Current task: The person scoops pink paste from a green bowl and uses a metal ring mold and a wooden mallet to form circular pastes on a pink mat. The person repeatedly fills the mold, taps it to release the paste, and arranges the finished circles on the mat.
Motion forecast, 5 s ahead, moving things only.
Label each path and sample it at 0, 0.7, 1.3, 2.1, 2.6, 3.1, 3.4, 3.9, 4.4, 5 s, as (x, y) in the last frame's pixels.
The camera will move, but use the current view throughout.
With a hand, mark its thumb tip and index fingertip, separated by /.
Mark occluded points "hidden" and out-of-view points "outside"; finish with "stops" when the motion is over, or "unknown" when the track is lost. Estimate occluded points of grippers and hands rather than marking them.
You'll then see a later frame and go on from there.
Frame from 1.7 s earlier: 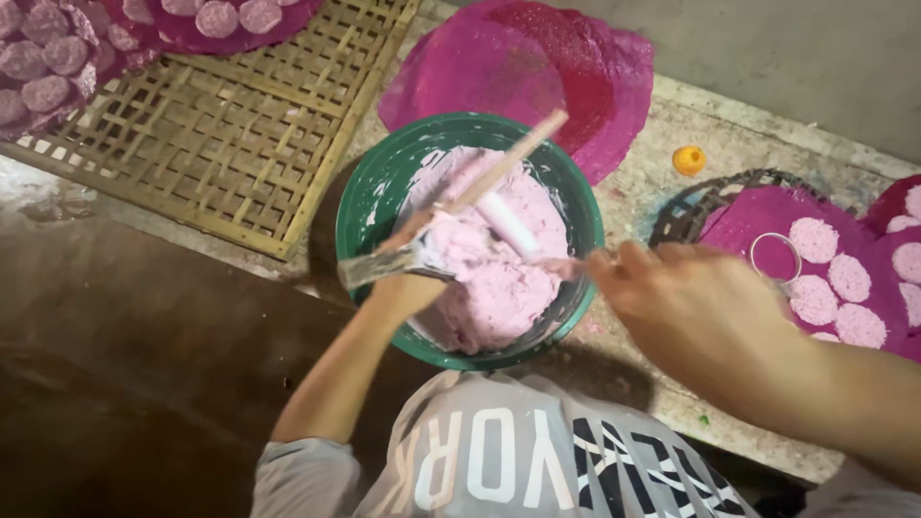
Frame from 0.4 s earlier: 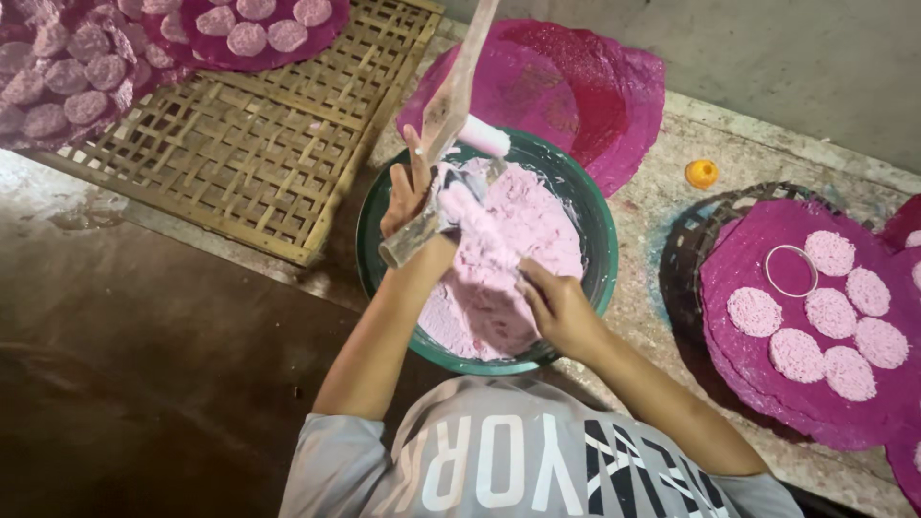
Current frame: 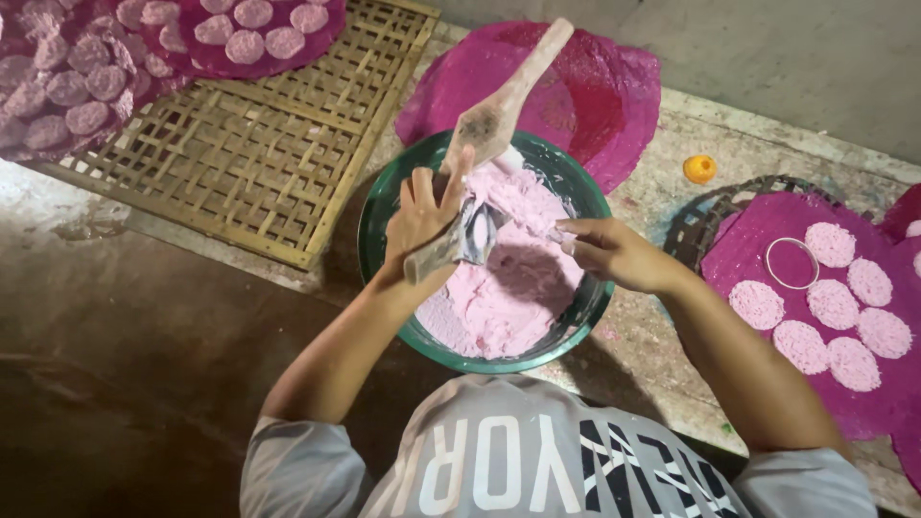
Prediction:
wooden hand press with brass nozzle: (472, 194) (621, 247) (874, 452) outside (850, 349) (826, 279) (831, 283) (806, 272) (831, 276) (834, 289)
paste-covered spatula: (544, 230) (521, 280) (501, 322) stops
metal ring mold: (792, 263) (792, 263) (792, 263) (772, 300) (772, 298) (771, 296) (771, 296) (771, 296) (771, 296) (766, 310)
left hand: (463, 212)/(455, 146) (579, 305)/(597, 291) (832, 449)/(841, 451) (750, 332)/(758, 315) (789, 215)/(862, 222) (742, 196)/(758, 199) (745, 206)/(763, 211) (739, 188)/(752, 195) (764, 191)/(780, 197) (735, 251)/(741, 268)
right hand: (572, 249)/(548, 229) (726, 255)/(658, 191) outside outside outside/(826, 405) (885, 304)/(838, 353) (889, 306)/(854, 357) (851, 299)/(821, 339) (879, 303)/(856, 351) (890, 325)/(834, 324)

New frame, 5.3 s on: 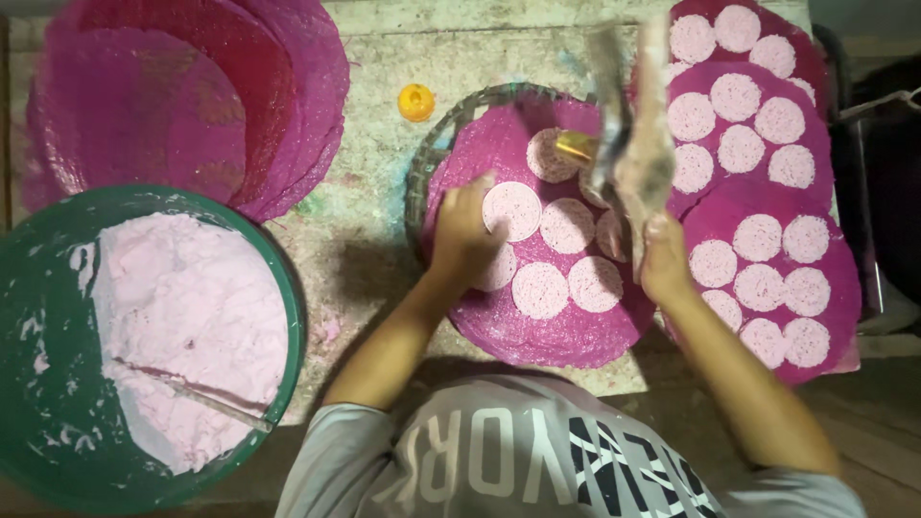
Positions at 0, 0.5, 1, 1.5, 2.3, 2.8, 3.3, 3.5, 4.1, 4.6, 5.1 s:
wooden hand press with brass nozzle: (630, 165) (740, 250) (733, 266) (689, 263) (673, 267) (637, 247) (467, 220) (450, 225) (438, 214) (466, 176) outside
metal ring mold: (511, 211) (507, 165) (474, 165) (479, 222) (456, 240) (456, 240) (422, 229) stops
pink mat with paste circles: (550, 233) (550, 233) (552, 231) (532, 222) stops
dark round woven basket: (521, 204) (521, 204) (529, 210) (529, 231) (512, 239) (491, 224) stops
left hand: (505, 223)/(486, 170) (521, 204)/(486, 120) (422, 201)/(414, 173) (487, 266)/(452, 184) (429, 285)/(381, 251) (473, 279)/(423, 200) (325, 165)/(363, 179) (311, 174)/(348, 187) (306, 161)/(342, 181) (320, 135)/(364, 153) outside
right hand: (657, 215)/(609, 220) (742, 311)/(696, 270) (734, 328)/(699, 280) (704, 324)/(660, 276) (685, 331)/(647, 288) (653, 309)/(608, 284) (522, 219)/(543, 259) (489, 227)/(520, 258) (478, 223)/(503, 235) (519, 186)/(541, 183) outside/(464, 467)

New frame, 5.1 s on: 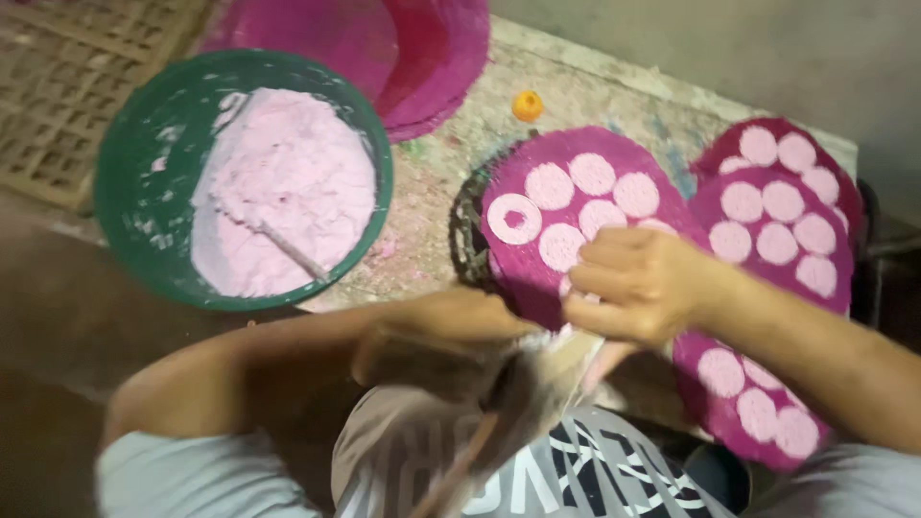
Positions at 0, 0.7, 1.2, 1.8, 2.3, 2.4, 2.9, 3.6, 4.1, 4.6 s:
wooden hand press with brass nozzle: (525, 381) (223, 215) (61, 115) (73, 113) (177, 149) (185, 148) (188, 151) (98, 96) (95, 75) (404, 198)
paste-covered spatula: (281, 245) (275, 198) (271, 166) (243, 147) (208, 123) (198, 127) (140, 150) (167, 178) (226, 191) (232, 213)
left hand: (504, 389)/(543, 360) (218, 258)/(262, 254) (108, 134)/(70, 109) (119, 143)/(93, 120) (190, 173)/(162, 120) (218, 186)/(193, 130) (200, 170)/(184, 119) (130, 114)/(53, 50) (134, 116)/(77, 76) (373, 251)/(398, 217)
right hand: (576, 385)/(589, 306) (305, 121)/(277, 104) (308, 171)/(309, 168) (247, 198)/(244, 197) (256, 132)/(257, 125) (234, 141)/(215, 145) (201, 170)/(193, 160) (219, 212)/(211, 187) (281, 221)/(273, 197) (470, 138)/(434, 62)

